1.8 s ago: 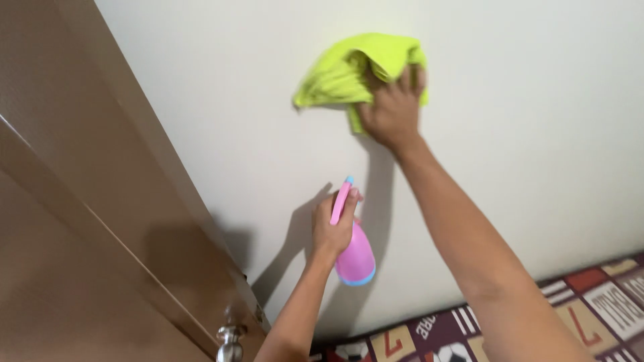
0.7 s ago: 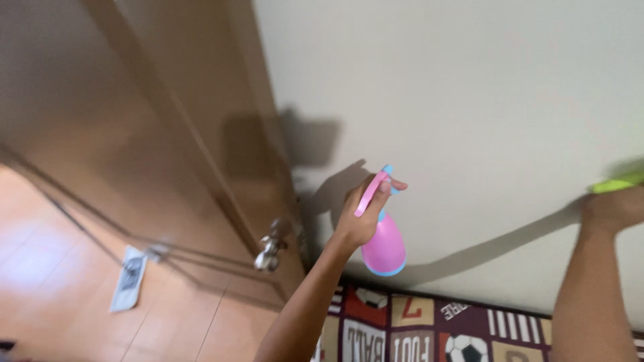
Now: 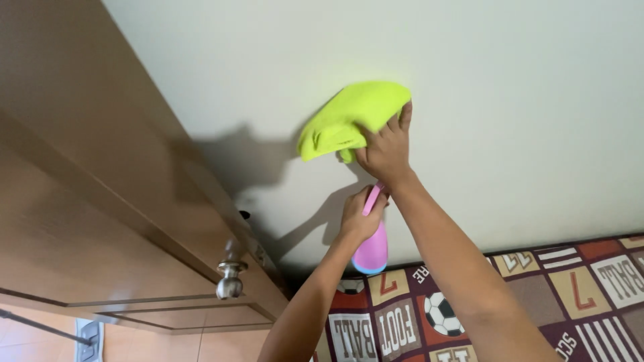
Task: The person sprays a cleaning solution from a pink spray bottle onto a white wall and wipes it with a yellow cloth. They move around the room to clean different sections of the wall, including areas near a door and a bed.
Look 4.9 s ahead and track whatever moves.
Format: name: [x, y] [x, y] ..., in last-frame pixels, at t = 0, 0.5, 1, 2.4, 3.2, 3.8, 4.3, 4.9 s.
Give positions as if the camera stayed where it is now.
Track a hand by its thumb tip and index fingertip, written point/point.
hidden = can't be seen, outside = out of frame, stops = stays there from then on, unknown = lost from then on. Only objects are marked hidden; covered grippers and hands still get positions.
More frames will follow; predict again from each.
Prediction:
pink spray bottle: [370, 243] [399, 239] [347, 268] [256, 322] [399, 210] [397, 272] [425, 248] [469, 208]
yellow cloth: [354, 119] [598, 192] [376, 123] [340, 234] [543, 263] [540, 167] [491, 222] outside
left hand: [384, 193]/[384, 194] [424, 193]/[422, 198] [360, 220]/[356, 223] [280, 285]/[273, 289] [435, 158]/[428, 171] [415, 224]/[406, 230] [444, 205]/[443, 205] [509, 157]/[498, 167]
right hand: [357, 136]/[369, 108] [590, 190]/[602, 180] [361, 149]/[370, 123] [359, 230]/[347, 225] [565, 271]/[555, 241] [486, 148]/[493, 144] [517, 217]/[492, 203] outside

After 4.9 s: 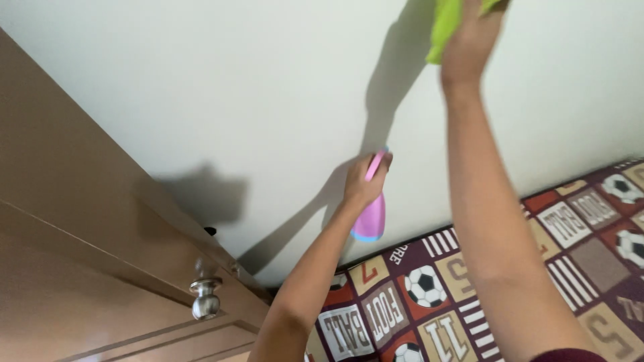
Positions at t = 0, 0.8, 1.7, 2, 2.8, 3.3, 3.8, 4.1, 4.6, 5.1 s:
pink spray bottle: [370, 211] [371, 210] [343, 308] [348, 334] [366, 218] [380, 128] [388, 116] [396, 125] [395, 132] [373, 161]
yellow cloth: [450, 22] [424, 223] [478, 138] [466, 201] [528, 149] outside outside outside outside [535, 23]
left hand: [388, 157]/[386, 166] [384, 157]/[387, 164] [357, 257]/[351, 262] [355, 283]/[351, 286] [384, 161]/[387, 165] [398, 12]/[398, 37] [397, 19]/[398, 40] [407, 30]/[404, 48] [397, 40]/[398, 55] [377, 64]/[382, 83]
right hand: outside [435, 209]/[421, 207] [422, 136]/[437, 125] [431, 188]/[429, 182] [521, 161]/[536, 143] outside unknown

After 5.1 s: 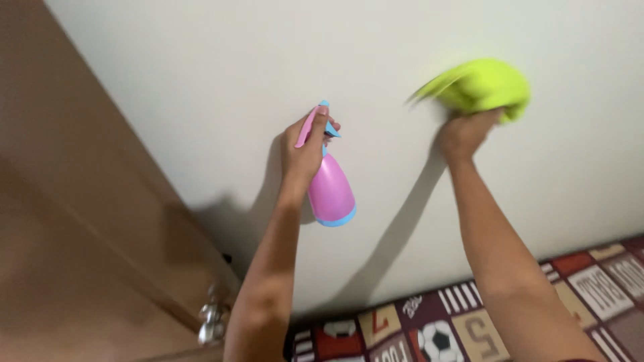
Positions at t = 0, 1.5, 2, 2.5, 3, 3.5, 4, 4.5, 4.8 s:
pink spray bottle: [329, 181] outside hidden outside outside outside outside outside outside
yellow cloth: [479, 86] outside hidden hidden outside outside outside outside outside
left hand: [324, 114]/[335, 128] outside unknown

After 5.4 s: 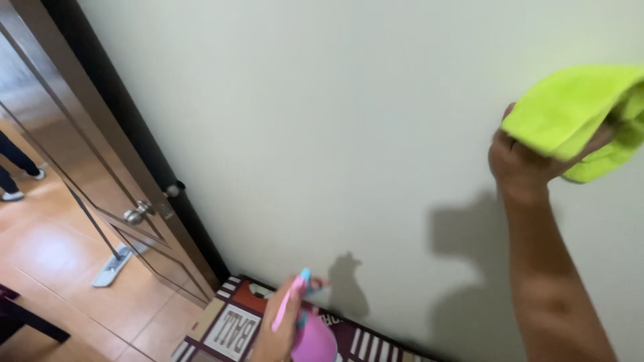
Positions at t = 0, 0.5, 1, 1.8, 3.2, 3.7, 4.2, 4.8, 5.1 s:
pink spray bottle: [312, 332] [390, 140] [407, 70] [397, 102] [397, 83] [371, 130] [390, 131] [357, 148] [269, 185]
yellow cloth: [496, 204] [578, 90] outside outside outside outside outside [524, 96] [346, 86]
left hand: [295, 280]/[317, 281] [389, 68]/[402, 86] outside outside/[444, 31] outside [369, 55]/[386, 73] [379, 60]/[398, 76] [368, 87]/[371, 115] [272, 139]/[283, 154]

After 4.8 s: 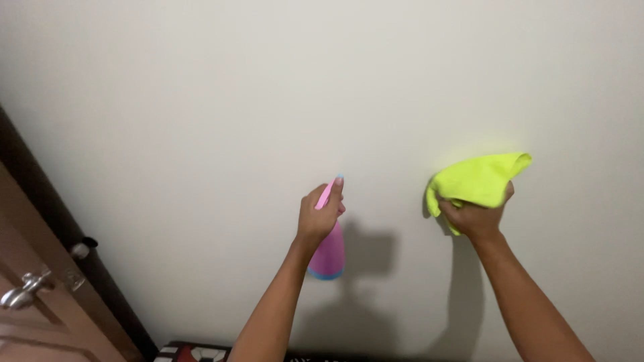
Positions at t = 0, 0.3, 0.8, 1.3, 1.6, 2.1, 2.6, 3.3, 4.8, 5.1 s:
pink spray bottle: [328, 243] [212, 298] [151, 284] [189, 295] [151, 307] [111, 294] [162, 287] [291, 128] [300, 130] [285, 119]
yellow cloth: [475, 183] [305, 174] [280, 238] [265, 211] [259, 234] [198, 278] [341, 164] [391, 181] [521, 26] [530, 48]
left hand: [337, 178]/[340, 205] [218, 236]/[231, 252] [168, 237]/[181, 246] [207, 245]/[212, 261] [171, 267]/[179, 274] [120, 262]/[133, 270] [169, 249]/[180, 258] [298, 49]/[310, 85] [300, 75]/[308, 82] [283, 62]/[291, 73]
right hand: [447, 190]/[476, 165] [272, 185]/[302, 165] [262, 250]/[273, 233] [237, 217]/[249, 206] [240, 245]/[259, 233] [206, 290]/[203, 283] [315, 185]/[337, 169] [370, 188]/[378, 175] [528, 31]/[542, 19] [508, 62]/[540, 37]

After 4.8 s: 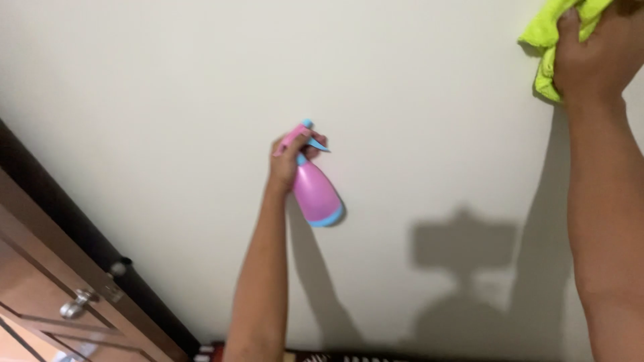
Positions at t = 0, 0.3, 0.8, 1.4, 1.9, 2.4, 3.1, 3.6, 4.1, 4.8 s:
pink spray bottle: [314, 187] [297, 179] [325, 187] [356, 164] [366, 198] [348, 179] [347, 168] [372, 170] [325, 230] [322, 248]
yellow cloth: [558, 30] [575, 52] [541, 42] [550, 45] outside outside [494, 21] [495, 190] [486, 172] [474, 147]
left hand: [305, 132]/[315, 136] [286, 123]/[296, 131] [305, 109]/[321, 124] [351, 81]/[365, 102] [365, 128]/[379, 138] [341, 110]/[356, 119] [341, 98]/[354, 108] [383, 96]/[385, 120] [323, 171]/[331, 183] [337, 190]/[337, 209]
right hand: [569, 35]/[586, 18] [547, 72]/[586, 37] [518, 67]/[539, 42] [512, 51]/[546, 28] [412, 14]/outside outside [478, 35]/[497, 11] [481, 203]/[486, 185] unknown

